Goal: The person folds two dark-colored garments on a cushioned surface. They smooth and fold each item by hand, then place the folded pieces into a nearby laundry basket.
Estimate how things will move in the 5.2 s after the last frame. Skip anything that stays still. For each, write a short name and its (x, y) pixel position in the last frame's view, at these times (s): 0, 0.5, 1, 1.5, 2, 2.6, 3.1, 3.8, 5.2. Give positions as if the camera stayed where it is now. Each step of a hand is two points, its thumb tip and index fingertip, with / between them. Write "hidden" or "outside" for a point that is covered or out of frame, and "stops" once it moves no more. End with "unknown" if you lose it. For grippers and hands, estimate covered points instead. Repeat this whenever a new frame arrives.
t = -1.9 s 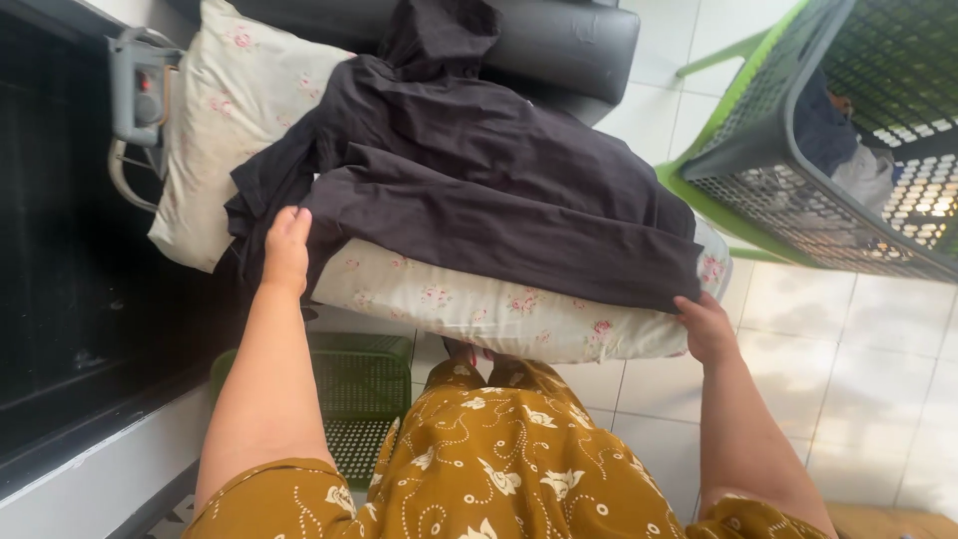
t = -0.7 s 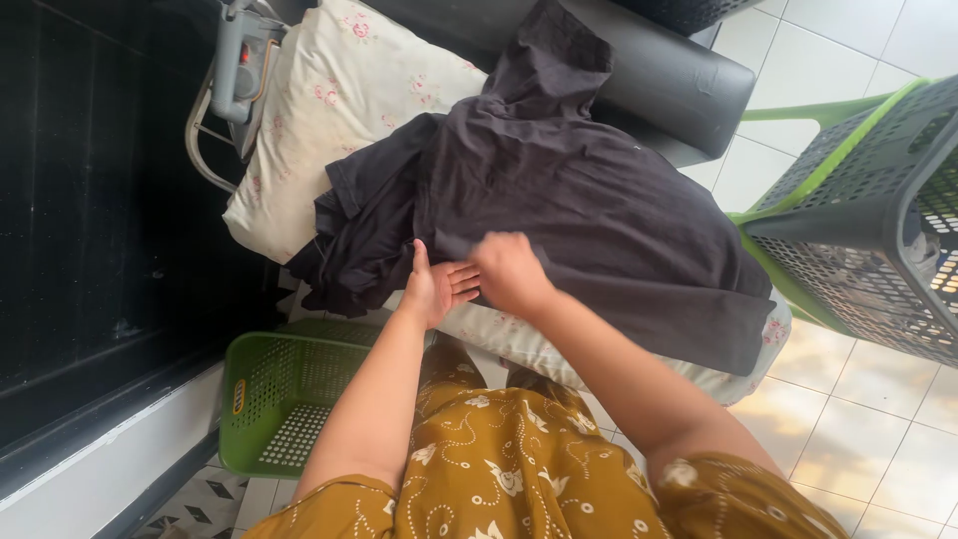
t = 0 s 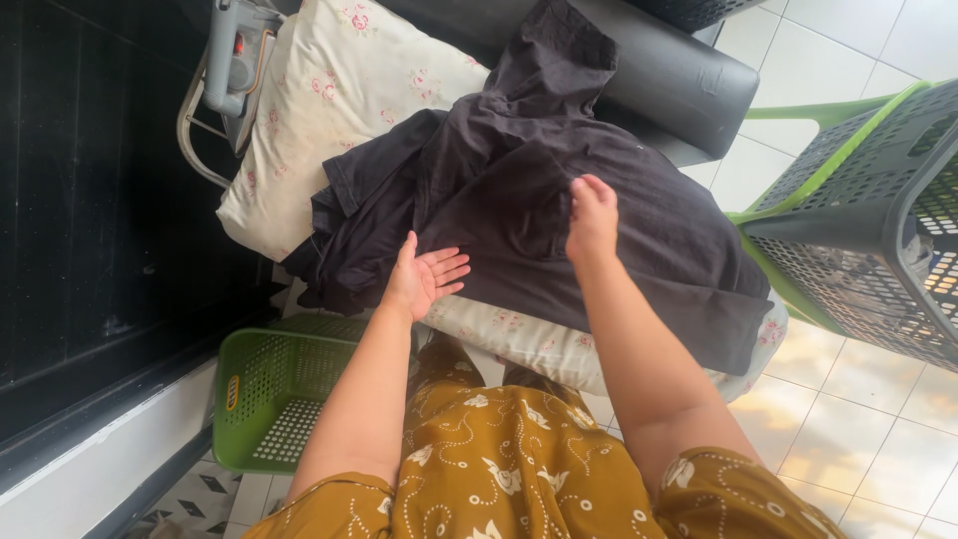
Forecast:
dark charcoal T-shirt: (561, 225) (574, 216) (581, 213) (590, 213) (589, 217) (586, 219) (590, 219) (592, 217) (580, 208)
left hand: (412, 234)/(456, 249) (439, 218)/(489, 244) (449, 210)/(448, 211) (475, 278)/(457, 247) (446, 292)/(445, 282) (457, 224)/(446, 231) (451, 218)/(445, 225) (466, 259)/(465, 210) (487, 80)/(481, 74)
right hand: (564, 189)/(571, 181) (545, 244)/(533, 238) (550, 249)/(565, 228) (533, 281)/(545, 256) (538, 301)/(533, 292) (543, 249)/(551, 253) (543, 247)/(548, 255) (535, 275)/(549, 238) (711, 197)/(689, 180)

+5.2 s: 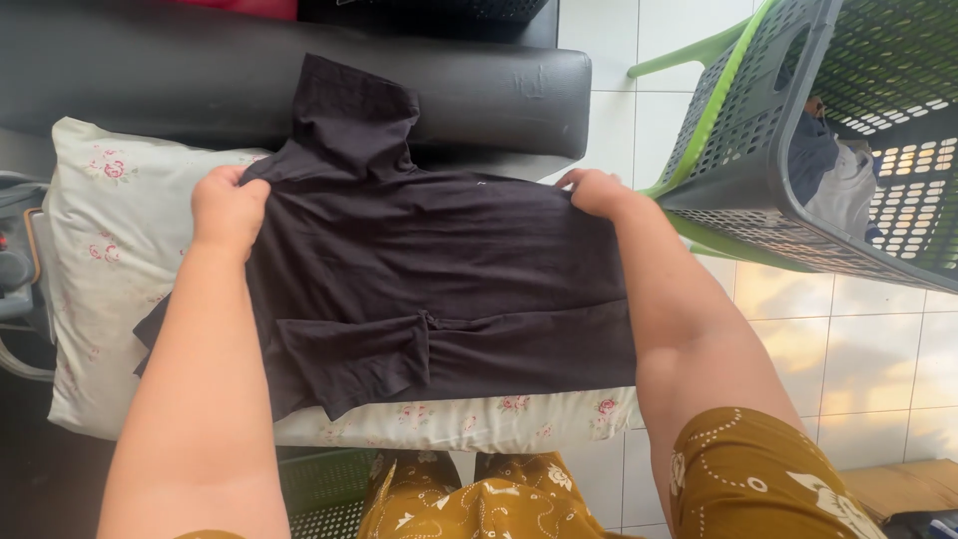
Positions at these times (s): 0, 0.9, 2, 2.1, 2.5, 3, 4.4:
dark charcoal T-shirt: (442, 269) (463, 324) (462, 336) (462, 326) (474, 333) (472, 331) (422, 334)
left hand: (264, 186)/(261, 178) (228, 299)/(226, 265) (272, 292)/(265, 287) (295, 313)/(296, 313) (277, 361)/(272, 333) (446, 345)/(450, 310) (551, 427)/(545, 427)
right hand: (587, 201)/(561, 187) (657, 345)/(648, 328) (382, 388)/(377, 380) (395, 342)/(399, 334) (416, 363)/(433, 329) (524, 315)/(533, 281) (510, 354)/(515, 303)

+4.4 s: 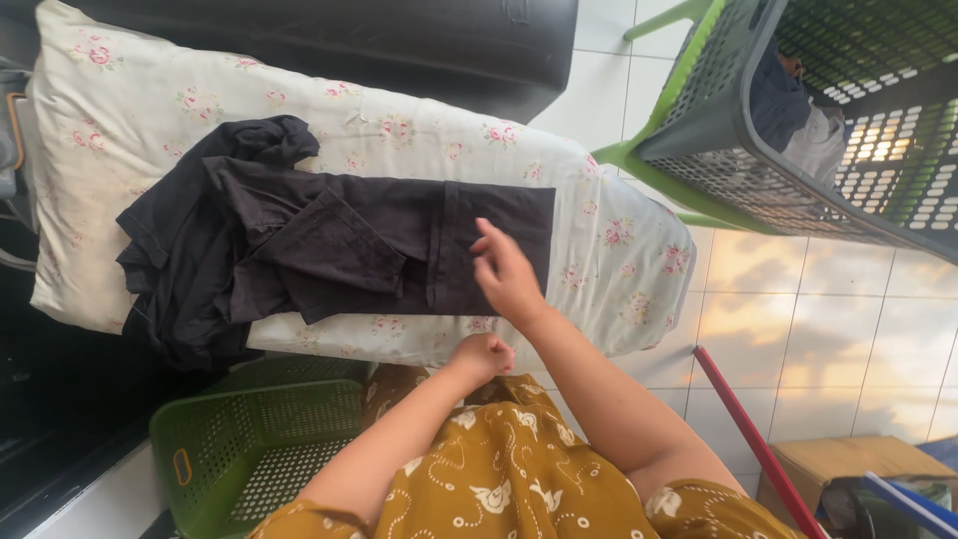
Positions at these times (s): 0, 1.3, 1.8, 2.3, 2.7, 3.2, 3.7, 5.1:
dark charcoal T-shirt: (397, 244) (337, 238) (422, 226) (490, 215) (499, 215) (523, 243) (917, 82) (781, 91)
dark navy T-shirt: (183, 247) (183, 247) (183, 247) (183, 247) (183, 247) (183, 247) (183, 247) (282, 303)
left hand: (514, 346)/(509, 347) (367, 305)/(386, 297) (433, 342)/(454, 339) (411, 260)/(410, 230) (455, 260)/(438, 221) (493, 258)/(486, 228) (875, 73)/outside (378, 355)/(383, 330)
right hand: (478, 264)/(485, 214) (368, 250)/(387, 212) (437, 233)/(434, 210) (462, 321)/(454, 273) (562, 225)/(585, 210) (582, 278)/(580, 258) outside (425, 277)/(408, 289)

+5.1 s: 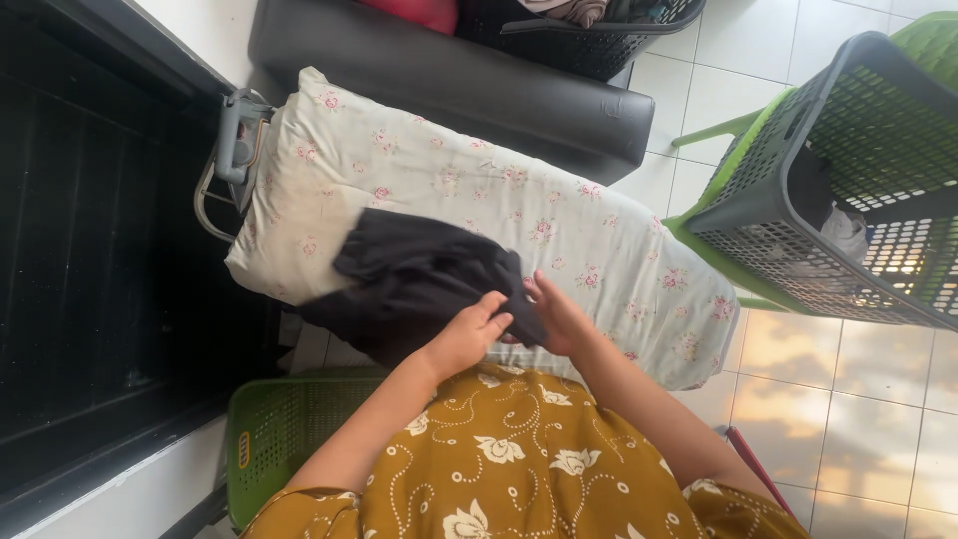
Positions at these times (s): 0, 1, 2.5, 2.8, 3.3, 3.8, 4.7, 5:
dark navy T-shirt: (419, 284) (763, 297) (491, 254) (487, 254) (546, 151) (579, 191) (505, 240) (501, 220)
left hand: (507, 319)/(509, 305) (650, 111)/(654, 104) (357, 234)/(351, 253) (363, 249)/(348, 253) (236, 38)/(228, 31) (105, 147)/(132, 170) (370, 276)/(360, 268) (344, 191)/(329, 174)
right hand: (538, 276)/(519, 286) (749, 351)/(783, 317) (677, 262)/(681, 259) (668, 240)/(679, 238) (927, 147)/(926, 147) outside (705, 371)/(703, 357) (716, 279)/(713, 281)

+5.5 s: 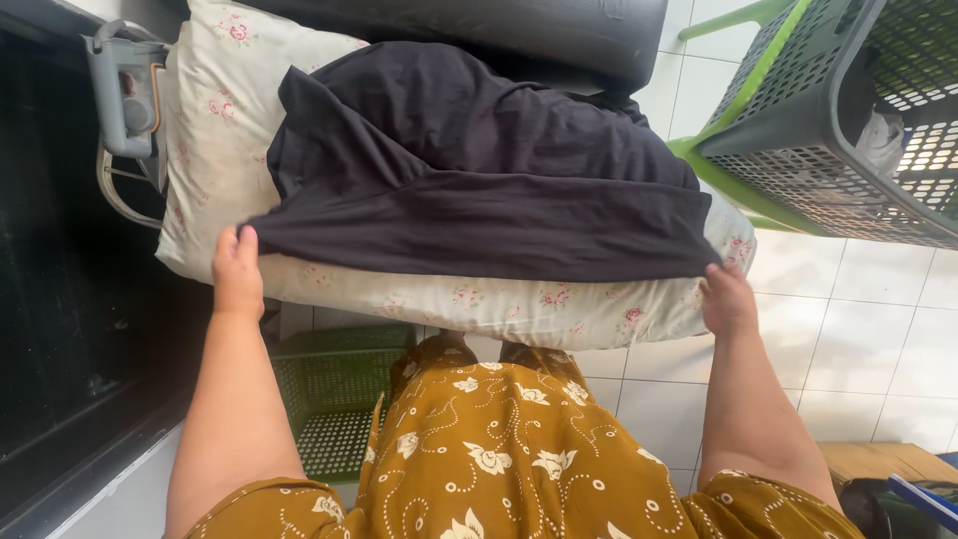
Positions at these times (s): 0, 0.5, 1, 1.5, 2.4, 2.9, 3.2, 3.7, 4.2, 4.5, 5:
dark navy T-shirt: (479, 172) (497, 213) (485, 217) (481, 217) (492, 214) (484, 218) (492, 216) (491, 216) (489, 217) (486, 221) (497, 222)
left hand: (255, 228)/(257, 225) (263, 291)/(249, 289) (289, 305)/(276, 295) (344, 281)/(375, 286) (315, 255)/(329, 253) (313, 252)/(327, 254) (323, 251)/(313, 251) (298, 243)/(279, 219) (329, 162)/(315, 140) (296, 160)/(285, 146) (311, 97)/(303, 90)
right hand: (709, 261)/(711, 251) (727, 321)/(728, 317) (644, 284)/(649, 267) (384, 232)/(381, 208) (369, 277)/(331, 251) (410, 361)/(405, 343) (429, 286)/(441, 283) (469, 231)/(471, 223) (543, 142)/(535, 93) (587, 159)/(583, 140) (700, 160)/(702, 149)

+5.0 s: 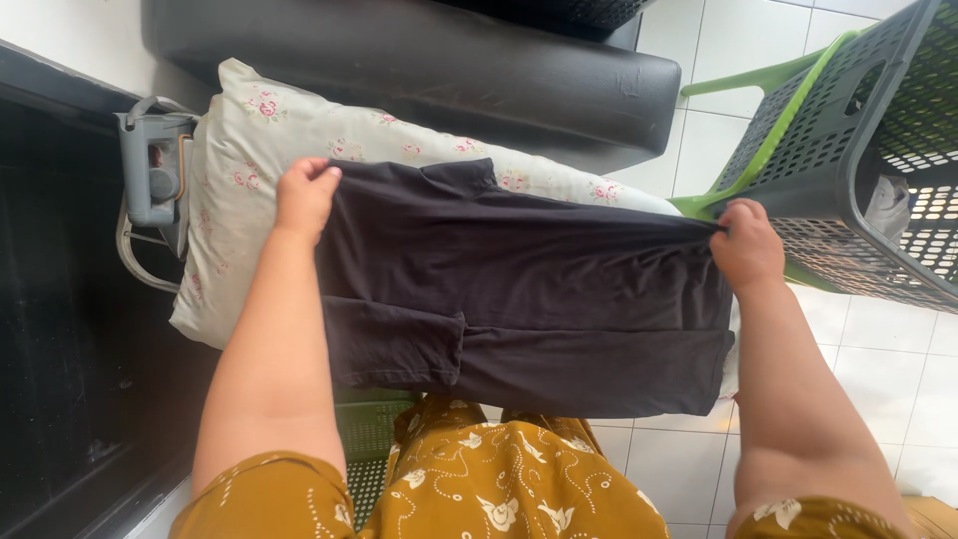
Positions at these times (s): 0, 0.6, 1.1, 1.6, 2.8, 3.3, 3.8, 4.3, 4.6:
dark navy T-shirt: (516, 292) (507, 328) (498, 339) (504, 331) (506, 334) (514, 337) (511, 335) (483, 339) (459, 333)
left hand: (337, 175)/(330, 167) (291, 296)/(287, 277) (324, 276)/(316, 257) (303, 262)/(294, 247) (453, 336)/(462, 306) (509, 338)/(519, 309) (521, 360)/(525, 346) (490, 339)/(497, 321) (475, 349)/(476, 328)
right hand: (720, 237)/(722, 227) (661, 359)/(656, 348) (434, 268)/(444, 252) (426, 401)/(414, 396) (703, 347)/(736, 351) (739, 368)/(742, 366) (703, 350)/(719, 346) (592, 363)/(608, 312) (556, 352)/(560, 318)

